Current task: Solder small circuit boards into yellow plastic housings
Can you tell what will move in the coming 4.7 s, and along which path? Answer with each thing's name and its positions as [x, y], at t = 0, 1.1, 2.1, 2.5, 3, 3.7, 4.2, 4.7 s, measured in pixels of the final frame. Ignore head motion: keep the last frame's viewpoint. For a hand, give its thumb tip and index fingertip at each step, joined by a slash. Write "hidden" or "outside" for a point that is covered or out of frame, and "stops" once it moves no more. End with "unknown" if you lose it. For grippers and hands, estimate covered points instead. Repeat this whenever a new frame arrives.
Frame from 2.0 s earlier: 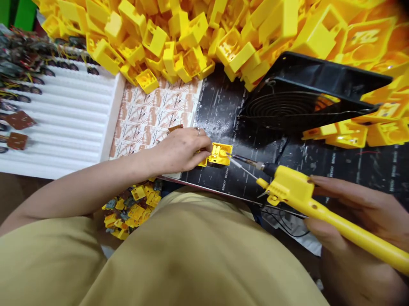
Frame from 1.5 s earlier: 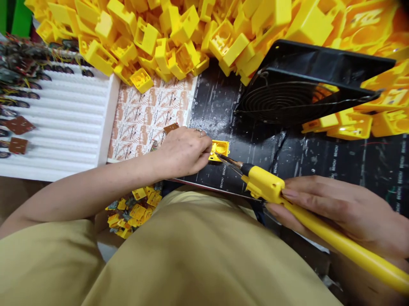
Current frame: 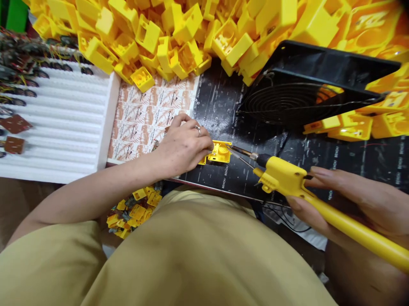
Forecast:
yellow soldering gun: [300, 191] [303, 193] [307, 191] [303, 189] [302, 187] [280, 186] [304, 181] [278, 165]
yellow housing with wired circuit board: [202, 159] hidden hidden hidden [204, 155] hidden hidden [189, 158]
left hand: [209, 148]/[207, 153] [210, 150]/[204, 151] [210, 150]/[203, 151] [211, 150]/[204, 151] [209, 143]/[207, 146] [212, 146]/[205, 148] [212, 147]/[206, 149] [170, 130]/[169, 124]
right hand: [285, 192]/[315, 164] [291, 214]/[292, 196] [288, 200]/[313, 176] [288, 199]/[303, 177] [288, 191]/[301, 174] [268, 191]/[275, 195] [285, 191]/[294, 186] unknown

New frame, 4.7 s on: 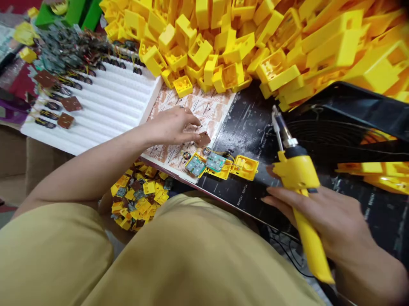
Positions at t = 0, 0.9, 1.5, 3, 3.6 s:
yellow soldering gun: [309, 195] [273, 165] [276, 162] hidden [271, 161]
yellow housing with wired circuit board: [218, 165] [218, 165] hidden [224, 172] [218, 170]
left hand: [199, 135]/[198, 130] [189, 113]/[186, 110] [232, 166]/[226, 164] [237, 159]/[232, 160] [232, 158]/[232, 159]

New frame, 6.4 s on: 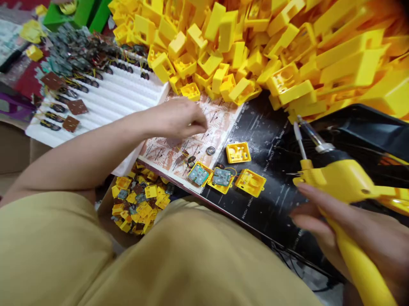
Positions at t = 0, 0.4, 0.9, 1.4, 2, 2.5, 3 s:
yellow soldering gun: [339, 194] [258, 133] [259, 147] [277, 153] [283, 136] [294, 176] [306, 224]
open yellow plastic housing: [238, 153] [236, 153] [235, 162] [240, 148] [245, 156] [235, 163] [236, 163]
left hand: [203, 132]/[203, 135] [179, 146]/[180, 147] [215, 148]/[219, 150] [222, 152]/[223, 152] [221, 150]/[221, 151] [223, 151]/[222, 151] [228, 151]/[227, 151]
right hand: [298, 209]/[302, 187] [237, 160]/[235, 142] [241, 173]/[238, 155] [242, 171]/[256, 153] [248, 161]/[256, 140] unknown

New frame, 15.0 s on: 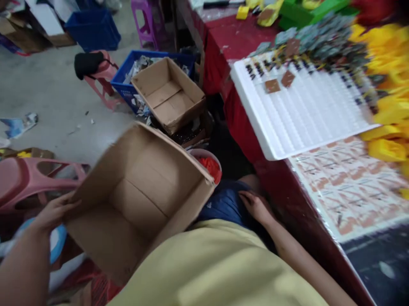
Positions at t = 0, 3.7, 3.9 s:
left hand: [83, 203]/[84, 198] outside outside

